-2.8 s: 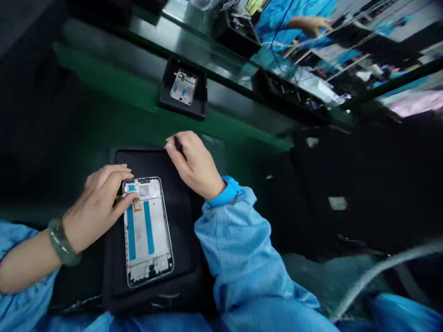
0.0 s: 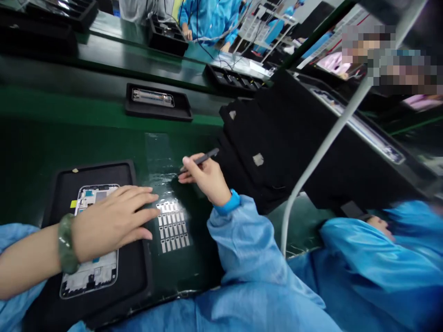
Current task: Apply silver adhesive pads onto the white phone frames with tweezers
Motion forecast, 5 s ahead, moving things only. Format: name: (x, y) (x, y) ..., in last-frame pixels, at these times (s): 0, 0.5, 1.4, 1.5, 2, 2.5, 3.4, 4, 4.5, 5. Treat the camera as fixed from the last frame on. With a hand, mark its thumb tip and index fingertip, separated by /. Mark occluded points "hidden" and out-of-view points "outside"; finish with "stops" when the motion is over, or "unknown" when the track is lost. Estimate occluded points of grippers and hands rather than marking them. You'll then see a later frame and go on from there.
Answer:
black tweezers: (199, 161) (200, 196) (199, 192) (198, 191) (142, 183) (113, 166) (111, 172) (110, 175) (115, 171) (109, 187)
silver adhesive pad: hidden hidden (176, 207) (177, 204) (115, 206) (86, 187) (88, 195) (87, 194) hidden hidden
left hand: (153, 233)/(160, 213) (170, 244)/(178, 220) (171, 238)/(177, 220) (170, 236)/(176, 219) (118, 213)/(109, 228) (89, 228)/(89, 202) (86, 229)/(88, 205) (86, 223)/(95, 200) stops
right hand: (185, 154)/(188, 163) (185, 191)/(191, 195) (186, 186)/(189, 189) (188, 183)/(189, 186) (120, 183)/(126, 179) (89, 165)/(100, 167) (85, 173)/(98, 174) (87, 176)/(97, 175) (93, 173)/(98, 166) (90, 185)/(86, 184)

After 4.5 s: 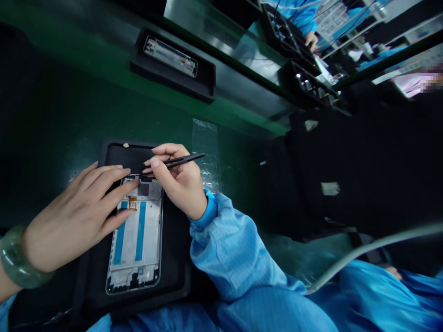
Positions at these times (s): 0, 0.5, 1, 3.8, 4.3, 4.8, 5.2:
black tweezers: (174, 162) (165, 180) (167, 169) (246, 110) (290, 210) (248, 216) (241, 213)
black tray with white phone frame: (134, 229) (134, 229) (134, 229) (244, 88) (275, 109) stops
black tray with white phone frame: hidden hidden hidden outside (27, 131) (145, 241) (151, 245)
right hand: (151, 160)/(152, 150) (144, 172)/(140, 170) (143, 168)/(142, 165) (239, 111)/(240, 104) (284, 196)/(250, 196) (231, 209)/(231, 210) (221, 207)/(222, 208)

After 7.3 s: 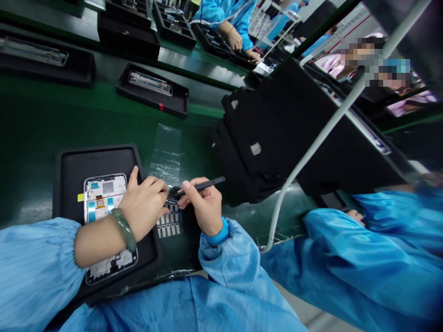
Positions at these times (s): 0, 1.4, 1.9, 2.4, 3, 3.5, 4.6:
black tweezers: (199, 187) (201, 190) (199, 185) (202, 160) (158, 160) (131, 155) (126, 159)
clear sheet of silver adhesive pads: (167, 180) (175, 183) (172, 180) (158, 152) stops
silver adhesive pad: hidden hidden hidden (171, 164) (121, 174) (103, 172) (102, 180)
left hand: (166, 204)/(168, 197) (166, 199)/(166, 203) (168, 201)/(174, 192) (170, 183)/(166, 163) (127, 174)/(129, 181) (97, 201)/(97, 182) (97, 209)/(100, 188)
right hand: (183, 181)/(187, 186) (181, 183)/(185, 188) (180, 179)/(185, 180) (189, 152)/(191, 152) (129, 163)/(134, 156) (112, 152)/(122, 156) (99, 165)/(108, 162)

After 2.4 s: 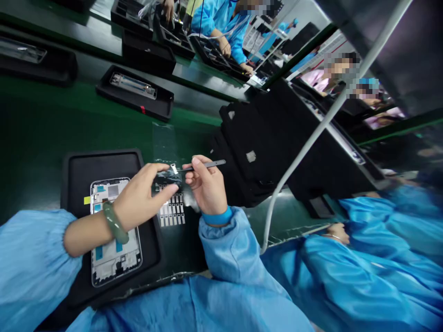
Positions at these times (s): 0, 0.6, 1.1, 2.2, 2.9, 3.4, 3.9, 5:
black tweezers: (203, 166) (165, 166) (138, 160) (131, 163) (131, 166) (133, 159) (133, 161) (125, 162)
silver adhesive pad: (174, 169) (129, 178) (111, 175) (108, 183) (103, 181) hidden hidden hidden
left hand: (173, 187)/(168, 168) (134, 179)/(134, 184) (103, 204)/(102, 186) (102, 212)/(104, 192) (104, 204)/(110, 188) (106, 201)/(108, 185) stops
right hand: (192, 158)/(192, 158) (138, 168)/(142, 162) (121, 157)/(128, 160) (106, 169)/(114, 166) (109, 168)/(115, 163) (111, 163)/(115, 158) (112, 166)/(114, 160) (108, 168)/(106, 161)

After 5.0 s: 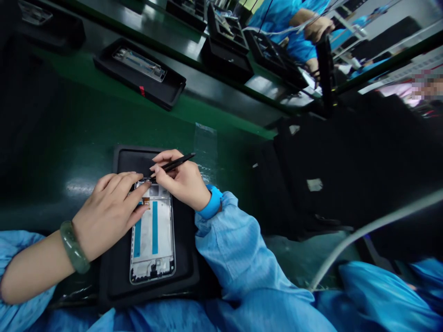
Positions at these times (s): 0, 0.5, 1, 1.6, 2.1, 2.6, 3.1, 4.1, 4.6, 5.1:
black tweezers: (172, 166) (162, 175) (177, 168) (173, 170) (170, 170) (174, 169) (165, 175) (193, 131) (241, 109) (246, 177)
black tray with white phone frame: (150, 227) (150, 227) (150, 227) (150, 227) (150, 227) (150, 227) (150, 227) (154, 188) (199, 80) (199, 80)
black tray with white phone frame: hidden hidden hidden hidden hidden hidden hidden outside outside (126, 175)
left hand: (145, 203)/(149, 184) (145, 204)/(150, 186) (146, 204)/(151, 184) (145, 204)/(150, 185) (146, 204)/(148, 185) (146, 204)/(148, 185) (146, 204)/(148, 184) (99, 204)/(102, 168) unknown
right hand: (155, 169)/(153, 162) (152, 175)/(147, 170) (155, 171)/(156, 166) (153, 173)/(153, 167) (153, 172)/(153, 166) (156, 171)/(155, 166) (153, 174)/(150, 173) (188, 136)/(187, 135) (236, 109)/(232, 116) (234, 171)/(229, 173)

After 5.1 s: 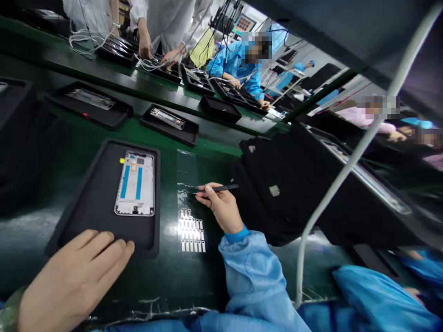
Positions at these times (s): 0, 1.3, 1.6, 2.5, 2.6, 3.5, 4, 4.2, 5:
black tweezers: (217, 189) (211, 194) (187, 182) (158, 170) (158, 171) (168, 163) (158, 169) stops
black tray with white phone frame: (118, 196) (135, 227) stops
silver adhesive pad: hidden (186, 200) (160, 195) (138, 185) (138, 186) hidden hidden hidden hidden
left hand: (102, 256)/(134, 249) (181, 219)/(183, 209) (160, 197)/(153, 206) (134, 214)/(134, 194) (134, 213)/(133, 194) (136, 210)/(138, 191) (136, 210)/(138, 189) stops
right hand: (206, 185)/(206, 187) (204, 189)/(203, 191) (175, 181)/(177, 181) (143, 171)/(148, 171) (143, 172)/(148, 172) (153, 162)/(155, 161) (144, 172)/(144, 166) (143, 174)/(143, 168) (142, 175)/(143, 169)

